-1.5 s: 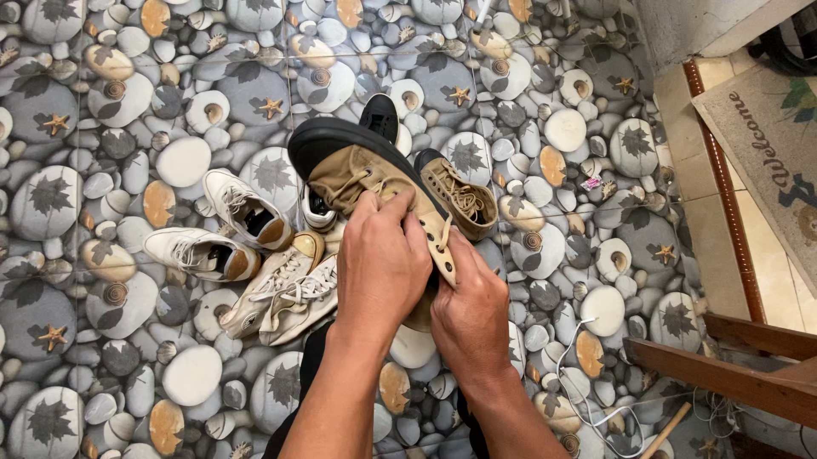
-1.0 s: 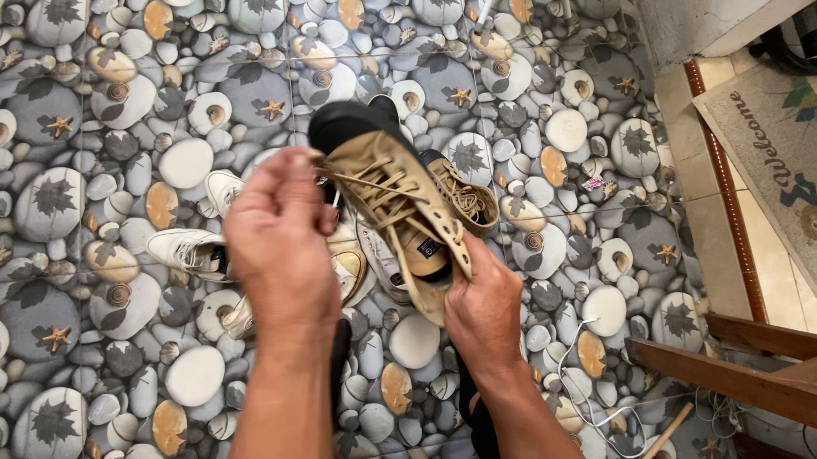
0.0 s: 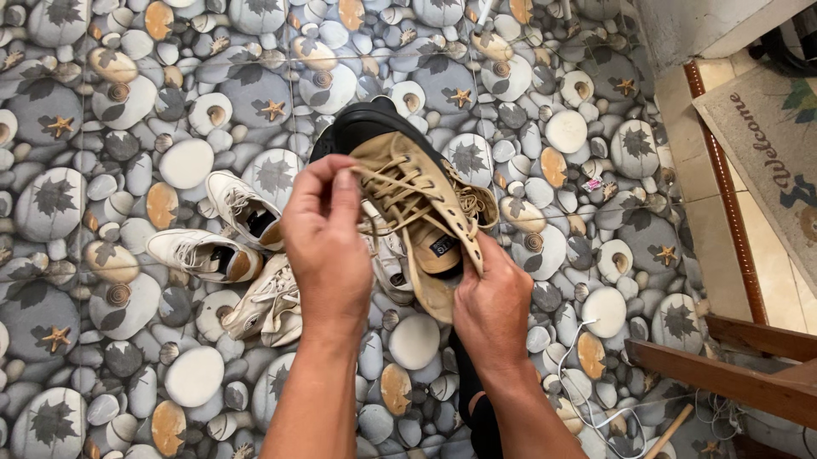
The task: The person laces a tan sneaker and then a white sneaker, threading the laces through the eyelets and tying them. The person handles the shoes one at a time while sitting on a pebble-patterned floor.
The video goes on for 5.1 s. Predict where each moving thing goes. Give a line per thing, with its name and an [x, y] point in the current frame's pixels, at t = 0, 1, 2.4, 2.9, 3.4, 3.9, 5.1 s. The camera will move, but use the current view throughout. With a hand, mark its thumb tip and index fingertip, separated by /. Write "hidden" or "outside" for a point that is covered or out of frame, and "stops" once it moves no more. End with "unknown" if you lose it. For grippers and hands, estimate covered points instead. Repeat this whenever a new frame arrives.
tan high-top sneaker with black toe cap: [406, 198] [422, 192] [412, 198] [419, 174] [420, 188] [471, 202] [473, 201]
tan shoelace: [393, 191] [426, 207] [393, 189] [414, 158] [423, 182] [471, 196] [477, 191]
left hand: [349, 176]/[358, 172] [403, 190]/[414, 187] [317, 205]/[306, 195] [395, 207]/[397, 203] [388, 218]/[392, 211] [427, 229]/[431, 219] [433, 234]/[439, 221]
right hand: [469, 251]/[467, 229] [475, 241]/[476, 229] [476, 240]/[478, 220] [466, 232]/[461, 229] [470, 239]/[494, 202] [509, 213]/[506, 215] [462, 225]/[468, 217]

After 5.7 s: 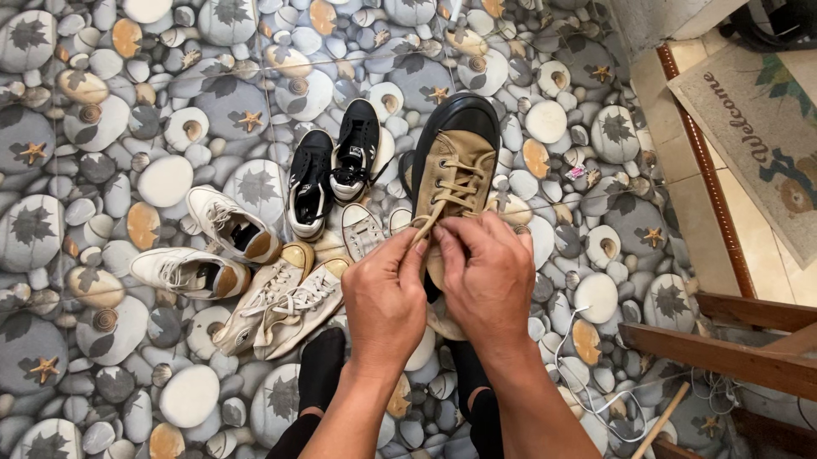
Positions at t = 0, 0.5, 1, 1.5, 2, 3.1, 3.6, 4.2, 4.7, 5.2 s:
tan high-top sneaker with black toe cap: [453, 201] [451, 196] [448, 200] [446, 200] [433, 199] [378, 205] [390, 197] [383, 216] [398, 200] [395, 207]
tan shoelace: [454, 191] [454, 186] [448, 195] [449, 195] [429, 180] [371, 188] [374, 178] [373, 193] [384, 181] [371, 193]
left hand: [415, 237]/[420, 224] [415, 242]/[418, 228] [416, 239]/[418, 225] [417, 241]/[417, 225] [398, 235]/[396, 221] [385, 218]/[376, 209] [363, 190]/[357, 209] [385, 202]/[383, 201] [399, 204]/[366, 182] [341, 188]/[342, 189]
right hand: [442, 230]/[444, 223] [441, 239]/[446, 215] [459, 232]/[471, 199] [479, 228]/[494, 196] [559, 197]/[554, 192] [439, 253]/[436, 235] [460, 236]/[461, 221] [455, 246]/[456, 232] [472, 240]/[471, 219] [468, 235]/[469, 221]

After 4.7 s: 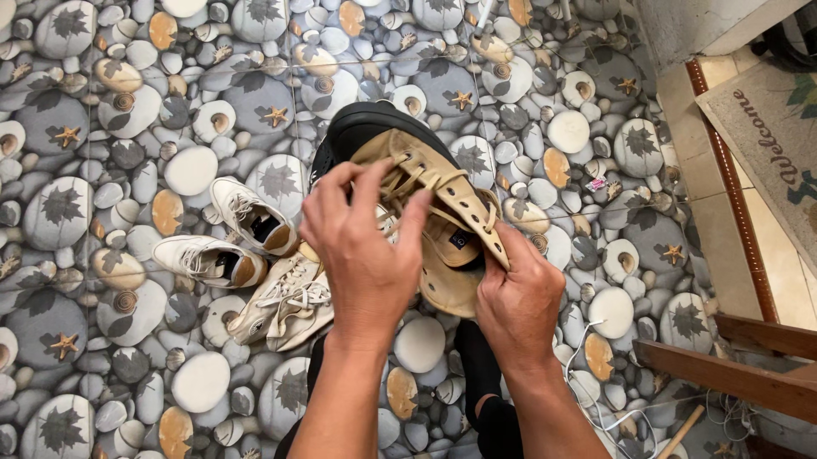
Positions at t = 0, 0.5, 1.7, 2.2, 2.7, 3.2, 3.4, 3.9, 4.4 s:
tan high-top sneaker with black toe cap: [419, 199] [416, 205] [435, 197] [413, 198] [420, 196] [406, 192] [410, 202] [427, 203] [438, 215]
tan shoelace: [406, 179] [394, 190] [413, 180] [391, 175] [392, 178] [382, 161] [389, 174] [394, 183] [429, 178]
left hand: [421, 202]/[390, 179] [365, 184]/[365, 184] [335, 196]/[330, 187] [402, 205]/[398, 182] [292, 181]/[292, 178] [422, 192]/[411, 177] [409, 201]/[410, 184] [344, 181]/[355, 177] [398, 177]/[403, 162]
right hand: [492, 242]/[492, 222] [487, 237]/[489, 223] [504, 230]/[506, 216] [486, 238]/[491, 223] [490, 237]/[492, 219] [489, 245]/[492, 219] [491, 245]/[493, 220] [498, 235]/[500, 223] [489, 238]/[490, 220]

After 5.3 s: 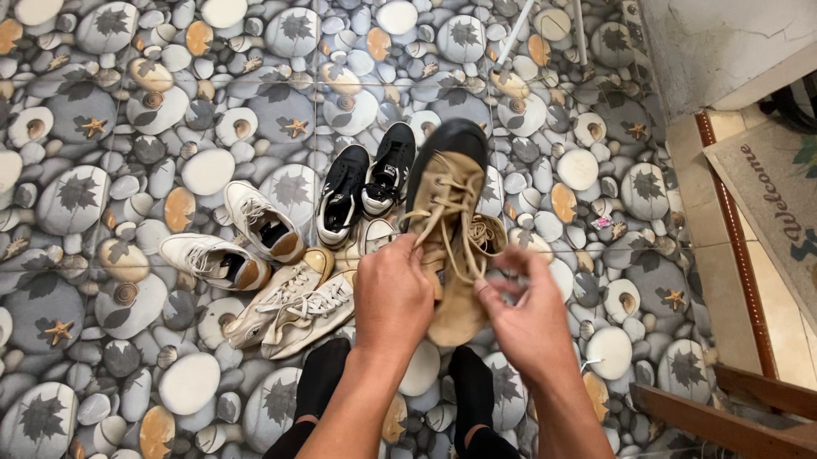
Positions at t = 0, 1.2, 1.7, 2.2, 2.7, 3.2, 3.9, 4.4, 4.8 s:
tan high-top sneaker with black toe cap: [447, 223] [501, 244] [503, 245] [509, 240] [498, 232] stops
tan shoelace: [447, 207] [501, 234] [503, 236] [517, 226] [500, 218] [501, 213] [492, 214] [500, 211] [505, 213]
left hand: [413, 244]/[421, 235] [458, 265]/[464, 250] [454, 265]/[461, 255] [459, 268]/[466, 256] [454, 266]/[461, 254] stops
right hand: [478, 278]/[493, 247] [540, 246]/[556, 238] [538, 247]/[534, 251] [500, 248]/[504, 239] [480, 257]/[493, 242] [484, 250]/[489, 233] [492, 245]/[509, 222] [487, 244]/[492, 246] [497, 233]/[492, 226]

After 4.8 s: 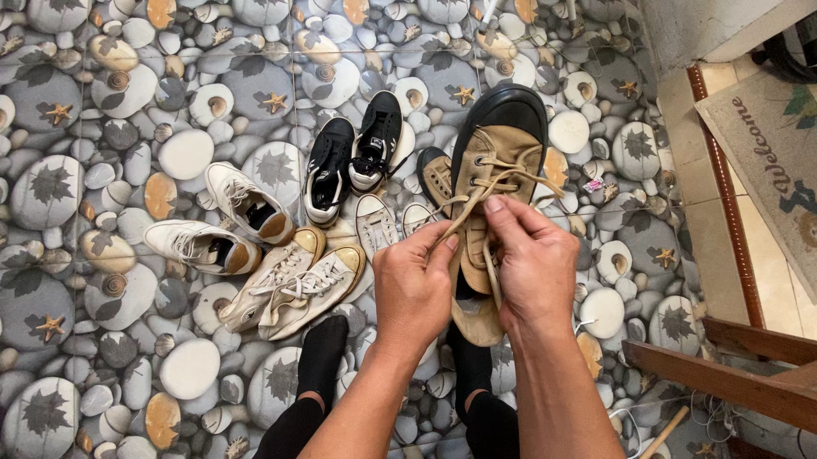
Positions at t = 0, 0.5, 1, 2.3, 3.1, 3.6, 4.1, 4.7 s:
tan high-top sneaker with black toe cap: [493, 199] [493, 200] [491, 194] [494, 206] [464, 193] [473, 193] [454, 178] [376, 139]
tan shoelace: [500, 181] [496, 184] [494, 175] [496, 189] [463, 169] [473, 170] [452, 168] [367, 125]
left hand: [451, 236]/[453, 223] [449, 237]/[451, 224] [452, 234]/[455, 221] [453, 237]/[455, 222] [428, 228]/[430, 214] [439, 232]/[440, 217] [417, 227]/[419, 208] [373, 202]/[368, 189]
right hand: [493, 202]/[488, 195] [506, 193]/[497, 204] [477, 214]/[487, 197] [567, 195]/[556, 191] [591, 201]/[585, 197] [512, 202]/[531, 192] [443, 243]/[450, 245] [443, 235]/[492, 218]

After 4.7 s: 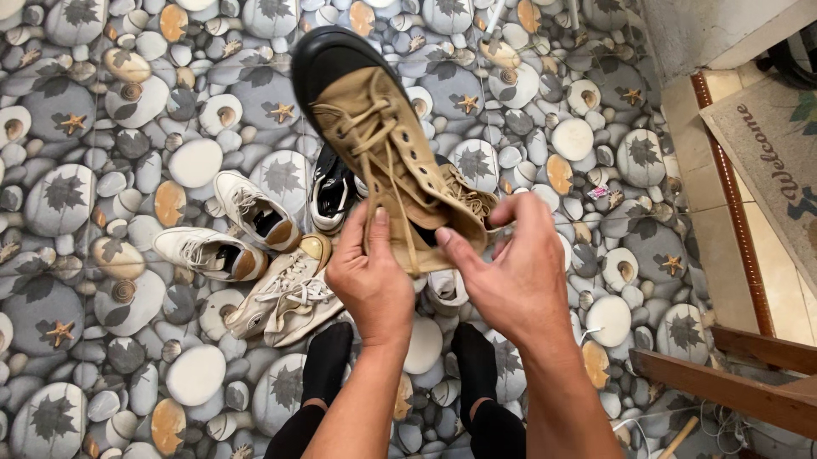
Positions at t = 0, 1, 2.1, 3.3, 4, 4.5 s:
tan high-top sneaker with black toe cap: [383, 150] [417, 214] [427, 209] [455, 204] [464, 201] [455, 204]
tan shoelace: [374, 138] [423, 224] [411, 191] [451, 188] [458, 187] [448, 191]
left hand: [380, 212]/[375, 199] [410, 206]/[405, 205] [393, 190]/[372, 175] [450, 201]/[450, 194] [451, 193]/[439, 185] [433, 207]/[441, 206]
right hand: [448, 243]/[497, 226] [493, 227]/[491, 207] [499, 223]/[499, 203] [529, 217]/[528, 203] [542, 215]/[539, 203] [523, 215]/[524, 200]

